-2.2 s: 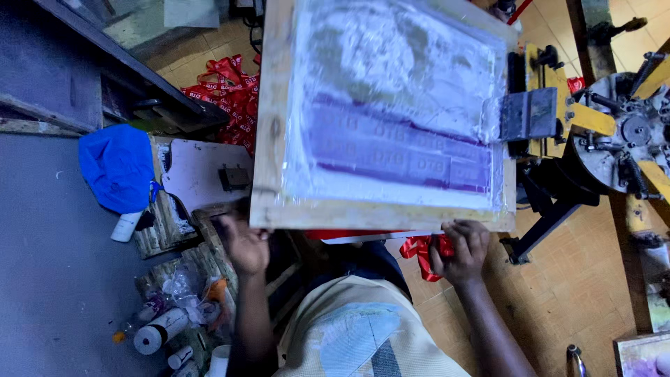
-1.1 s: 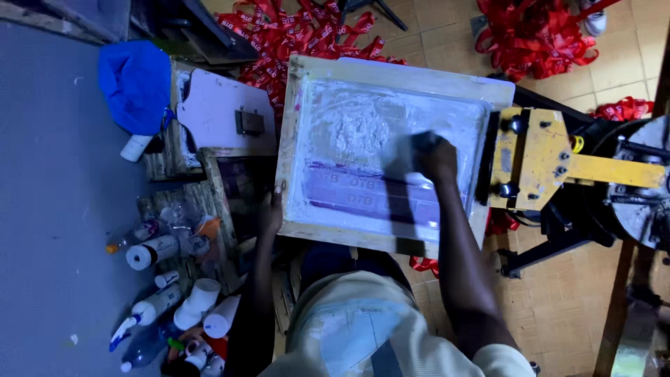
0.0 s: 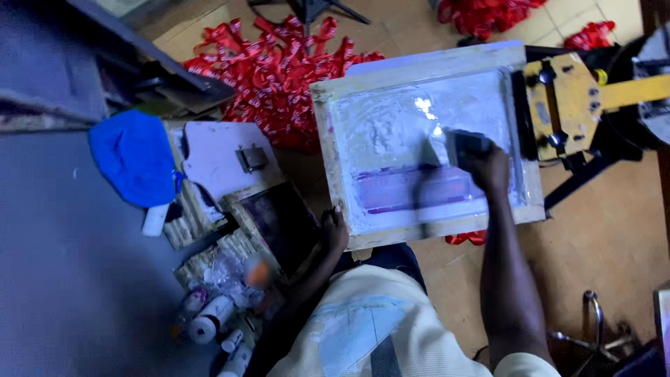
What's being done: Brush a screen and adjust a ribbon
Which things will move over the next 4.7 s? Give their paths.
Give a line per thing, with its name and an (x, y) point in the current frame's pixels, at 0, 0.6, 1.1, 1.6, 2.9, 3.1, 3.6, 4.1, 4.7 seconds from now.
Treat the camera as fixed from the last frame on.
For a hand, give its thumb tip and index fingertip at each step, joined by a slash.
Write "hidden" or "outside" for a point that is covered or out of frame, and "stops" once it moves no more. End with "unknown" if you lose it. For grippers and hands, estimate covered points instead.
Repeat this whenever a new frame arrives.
wooden printing screen: (427, 147) (430, 148) (425, 143) (421, 143) (418, 143) (420, 142) (417, 149) (423, 149) (442, 145)
dark squeegee: (464, 148) (435, 185) (465, 182) (366, 198) (347, 193) (345, 194) (511, 155) (508, 130) (613, 39)
left hand: (337, 204)/(339, 214) (340, 207)/(341, 209) (339, 207)/(341, 209) (329, 210)/(335, 214) (343, 225)/(342, 212) (334, 210)/(329, 204) (336, 207)/(335, 216) (334, 229)/(334, 237) (335, 240)/(342, 250)
right hand: (465, 157)/(473, 146) (447, 194)/(452, 179) (477, 184)/(480, 181) (375, 208)/(377, 199) (345, 208)/(356, 195) (348, 214)/(360, 197) (509, 160)/(522, 152) (509, 130)/(528, 113) (466, 233)/(467, 228)

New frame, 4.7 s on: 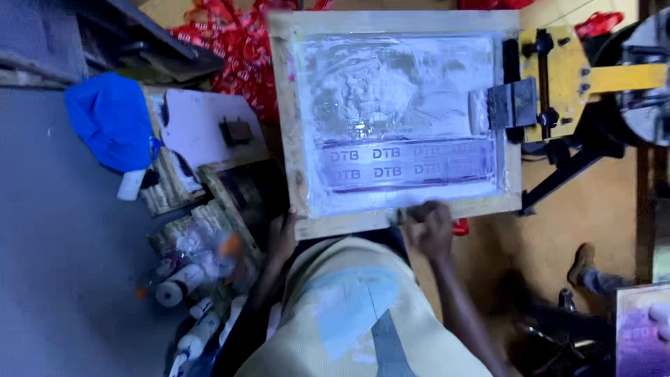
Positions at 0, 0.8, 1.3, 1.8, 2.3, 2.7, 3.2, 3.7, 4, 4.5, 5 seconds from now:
wooden printing screen: (398, 120) (419, 123) (430, 100) (489, 78) stops
red DTB ribbon: hidden (352, 185) (352, 185) (412, 175) (435, 174) (425, 174) (364, 182) (351, 188) stops
left hand: (292, 211)/(301, 223) (316, 189)/(322, 195) (325, 185)/(326, 181) (328, 182)/(326, 186) (365, 176)/(361, 178) (279, 170)/(280, 171) (209, 190)/(213, 191) (191, 197)/(192, 196) (180, 195)/(184, 191) (186, 192)/(194, 187) (190, 192)/(185, 198)
right hand: (418, 213)/(422, 208) (434, 208)/(447, 201) (502, 184)/(505, 184) (506, 175)/(495, 186) (526, 167)/(529, 175) (582, 186)/(574, 177) (519, 179)/(522, 175) (505, 179)/(510, 182) stops

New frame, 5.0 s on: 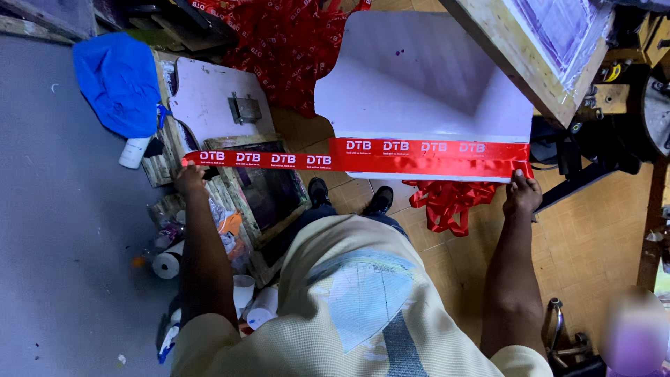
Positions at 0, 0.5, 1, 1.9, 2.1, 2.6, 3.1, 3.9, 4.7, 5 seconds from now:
red DTB ribbon: (354, 163) (359, 166) (361, 169) (423, 170) (431, 166) (426, 171) stops
red DTB ribbon: (427, 148) (427, 148) (427, 148) (427, 148) (427, 148) (427, 148) (431, 153) (420, 156) (367, 153) (364, 153)
left hand: (189, 155)/(183, 161) (195, 159)/(197, 160) (201, 169)/(201, 168) (363, 187)/(365, 172) (342, 171)/(338, 164) (317, 142)/(327, 154) (338, 152)/(336, 155) (243, 140)/(240, 138) (197, 150)/(197, 154) (190, 150)/(193, 155)
right hand: (519, 167)/(527, 177) (519, 168)/(528, 179) (518, 167)/(530, 180) (452, 180)/(457, 177) (519, 169)/(526, 171) (532, 146)/(520, 150) (533, 153)/(540, 160) (607, 175)/(607, 172) (525, 156)/(529, 164) (523, 153)/(530, 165)

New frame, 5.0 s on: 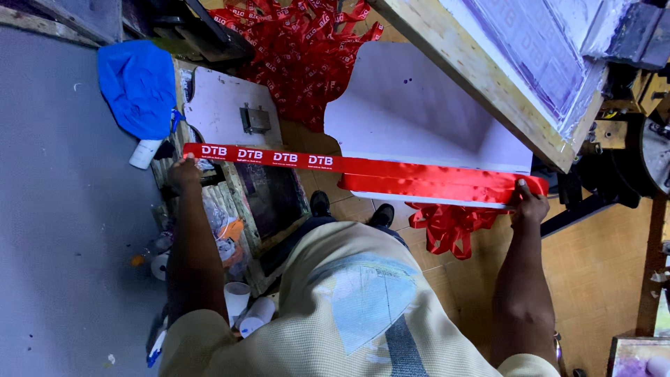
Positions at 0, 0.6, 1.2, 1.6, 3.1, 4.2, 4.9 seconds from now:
wooden printing screen: (508, 58) (508, 58) (508, 58) (508, 58) (508, 58) (471, 103) (416, 142)
dark squeegee: (628, 34) (628, 34) (628, 34) (628, 34) (628, 34) (628, 34) (476, 118)
red DTB ribbon: (361, 167) (364, 168) (362, 169) (365, 169) (429, 173) hidden hidden
left hand: (192, 153)/(194, 158) (198, 151)/(193, 156) (200, 158)/(194, 162) (203, 158)/(194, 164) (350, 189)/(343, 172) (310, 155)/(311, 168) (312, 182)/(316, 196)
right hand: (519, 178)/(525, 190) (519, 181)/(527, 185) (515, 180)/(526, 185) (517, 179)/(527, 186) (481, 172)/(488, 168) (503, 202)/(511, 199) (466, 127)/(477, 124)

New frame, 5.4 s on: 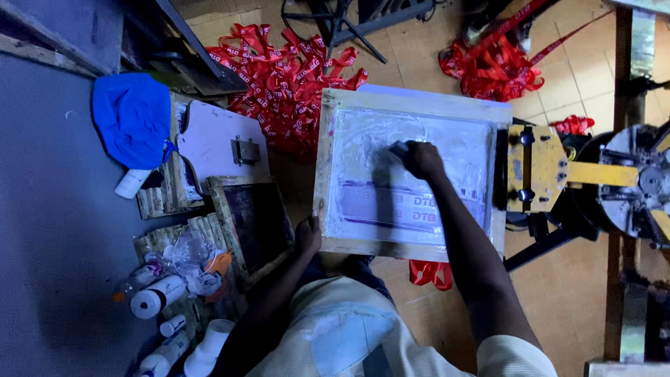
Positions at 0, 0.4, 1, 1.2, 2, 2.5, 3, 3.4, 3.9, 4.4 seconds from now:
dark squeegee: (402, 152) (480, 208) (443, 209) (481, 210) (361, 202) (476, 213) (353, 201) (336, 191) (473, 195) (492, 179)
left hand: (315, 211)/(318, 225) (315, 209)/(317, 223) (316, 212)/(317, 221) (315, 211)/(316, 221) (316, 211)/(314, 217) (316, 208)/(315, 212) (317, 213)/(313, 213) (317, 215)/(313, 223) stops
right hand: (407, 156)/(405, 149) (478, 210)/(486, 208) (456, 219)/(460, 215) (477, 213)/(486, 215) (376, 216)/(379, 211) (477, 217)/(484, 221) (361, 214)/(369, 208) (332, 210)/(346, 200) (472, 199)/(488, 197) (490, 181)/(502, 181)

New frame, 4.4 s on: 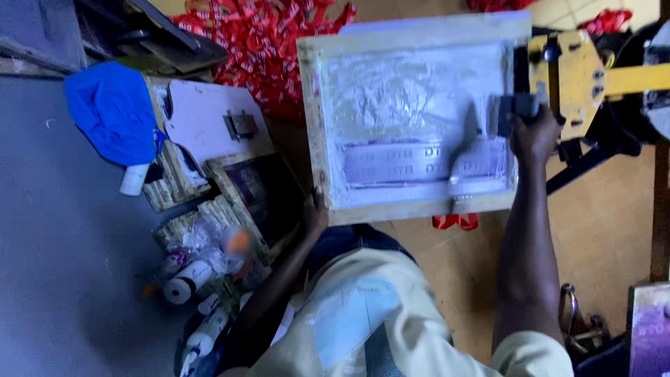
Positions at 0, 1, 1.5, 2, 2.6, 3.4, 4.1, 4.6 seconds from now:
wooden printing screen: (417, 120) (412, 118) (416, 119) (422, 119) (420, 122) (432, 100) (473, 77) (474, 72)
dark squeegee: (513, 113) (524, 147) (400, 149) (314, 165) (495, 106) outside stops
left hand: (320, 190)/(322, 194) (321, 186)/(324, 195) (320, 180)/(323, 190) (321, 189)/(326, 202) (321, 188)/(322, 198) (324, 190)/(319, 213) (336, 196)/(352, 202) (344, 187)/(352, 187)
right hand: (511, 115)/(525, 112) (516, 151)/(528, 150) (409, 171)/(415, 166) (349, 182)/(356, 172) (497, 109)/(512, 106) (437, 236)/(447, 220) (500, 229)/(520, 210) (550, 200)/(557, 204)

